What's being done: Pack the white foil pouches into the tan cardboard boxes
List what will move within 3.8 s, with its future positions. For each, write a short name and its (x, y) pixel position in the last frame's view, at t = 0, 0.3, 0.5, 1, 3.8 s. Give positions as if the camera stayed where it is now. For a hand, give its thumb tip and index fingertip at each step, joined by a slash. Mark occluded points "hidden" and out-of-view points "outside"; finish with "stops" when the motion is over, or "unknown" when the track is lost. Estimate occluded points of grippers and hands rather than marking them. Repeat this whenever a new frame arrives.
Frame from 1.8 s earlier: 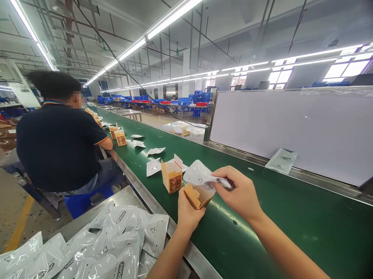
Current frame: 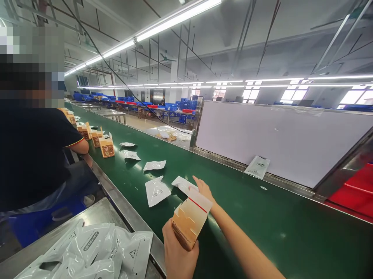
tan cardboard box: (189, 221) (184, 216) (188, 219) (196, 232) hidden
white foil pouch: (184, 185) (183, 186) (209, 178) (202, 221) hidden
tan cardboard box: (107, 146) (107, 146) (107, 146) (107, 146) (152, 175)
white foil pouch: (156, 191) (156, 191) (156, 191) (156, 191) (194, 176)
left hand: (188, 240)/(173, 221) (183, 232)/(170, 215) (187, 234)/(173, 216) (198, 245)/(182, 223) (148, 189)/(145, 168)
right hand: (192, 187)/(194, 179) (187, 189)/(190, 186) (213, 185)/(217, 180) (224, 232)/(214, 245) (202, 186)/(195, 172)

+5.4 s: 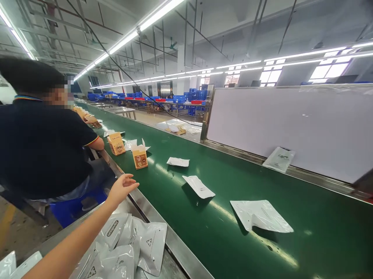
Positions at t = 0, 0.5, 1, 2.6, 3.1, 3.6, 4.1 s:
tan cardboard box: (140, 157) (142, 159) (182, 182) hidden hidden hidden hidden
white foil pouch: (261, 215) (254, 212) (243, 207) hidden hidden hidden hidden
tan cardboard box: (116, 143) (116, 143) (116, 143) (116, 143) (133, 158) (171, 182) (197, 214)
white foil pouch: (198, 187) (198, 187) (198, 187) (198, 187) (204, 197) (211, 209) (220, 224)
left hand: (138, 183)/(134, 177) (147, 163)/(135, 152) (174, 192)/(173, 173) (158, 201)/(155, 197) (139, 168)/(122, 160) (163, 191)/(160, 171) (180, 219)/(189, 198)

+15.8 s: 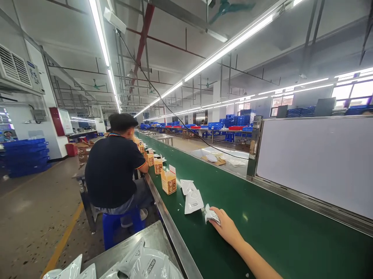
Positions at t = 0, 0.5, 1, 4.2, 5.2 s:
white foil pouch: (211, 215) (244, 246) (252, 244) hidden hidden
tan cardboard box: (168, 181) (168, 181) (179, 187) hidden hidden
tan cardboard box: (158, 165) (158, 165) (158, 165) (221, 231) outside
white foil pouch: (194, 201) (194, 201) (194, 201) (252, 225) hidden
right hand: (212, 221)/(209, 211) (241, 233)/(237, 239) (252, 238)/(256, 236) (260, 249)/(247, 241) unknown

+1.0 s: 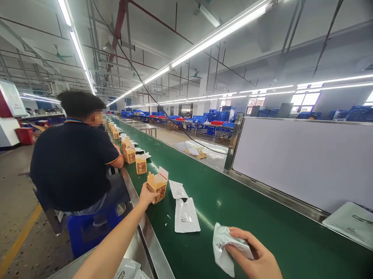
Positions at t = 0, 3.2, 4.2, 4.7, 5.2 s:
tan cardboard box: (141, 163) (200, 246) outside hidden hidden
white foil pouch: (186, 215) (238, 248) hidden hidden hidden
tan cardboard box: (130, 154) (130, 154) (130, 154) (130, 154) (150, 185)
white foil pouch: (178, 189) (178, 189) (178, 189) (178, 189) (211, 223)
left hand: (160, 193)/(152, 182) (193, 251)/(186, 221) outside/(184, 253) (147, 235)/(145, 226) (148, 199)/(139, 185)
right hand: (229, 241)/(232, 237) (242, 267)/(229, 263) unknown

